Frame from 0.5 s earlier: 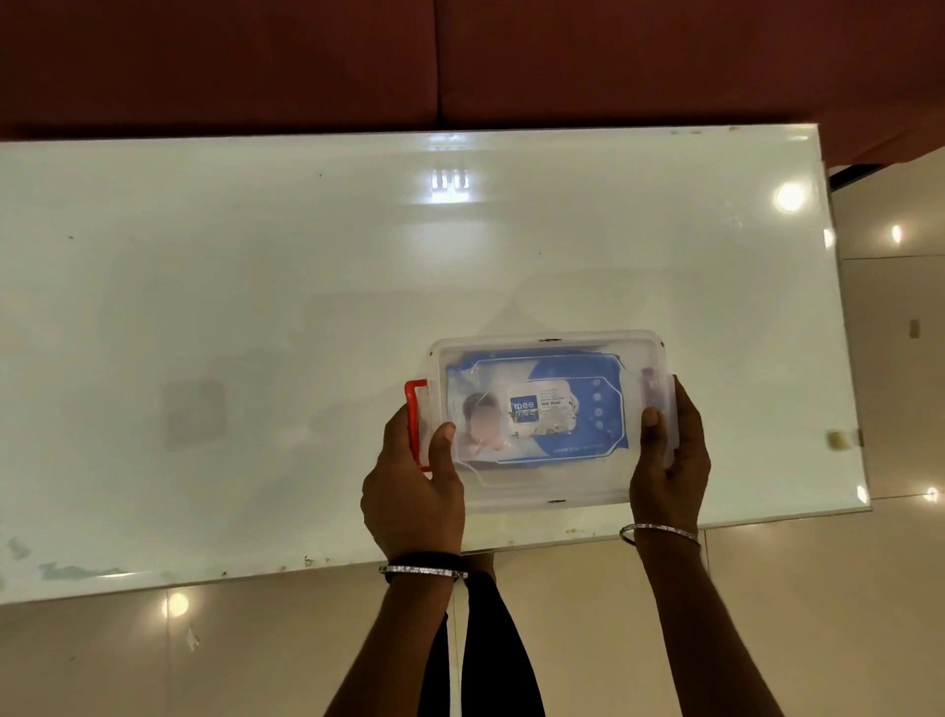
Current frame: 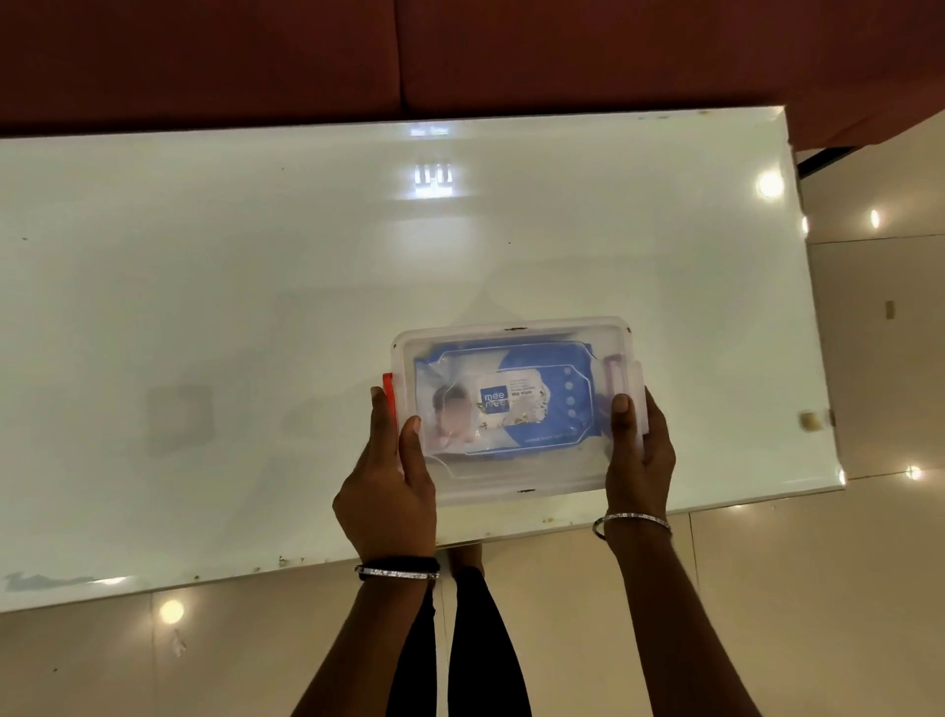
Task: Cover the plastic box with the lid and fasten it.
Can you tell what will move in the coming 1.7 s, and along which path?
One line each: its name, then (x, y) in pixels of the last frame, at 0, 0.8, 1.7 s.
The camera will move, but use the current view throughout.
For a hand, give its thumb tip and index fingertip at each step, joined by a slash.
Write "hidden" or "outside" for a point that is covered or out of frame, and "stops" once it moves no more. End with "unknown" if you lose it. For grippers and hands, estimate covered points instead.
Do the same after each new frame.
clear plastic box with red latches: (511, 412) (514, 415) (432, 325)
translucent plastic lid: (517, 408) (516, 409) (429, 320)
left hand: (416, 419)/(385, 388) (415, 424)/(380, 388) (317, 336)/(279, 303)
right hand: (625, 399)/(633, 382) (624, 401)/(642, 380) (546, 300)/(563, 278)

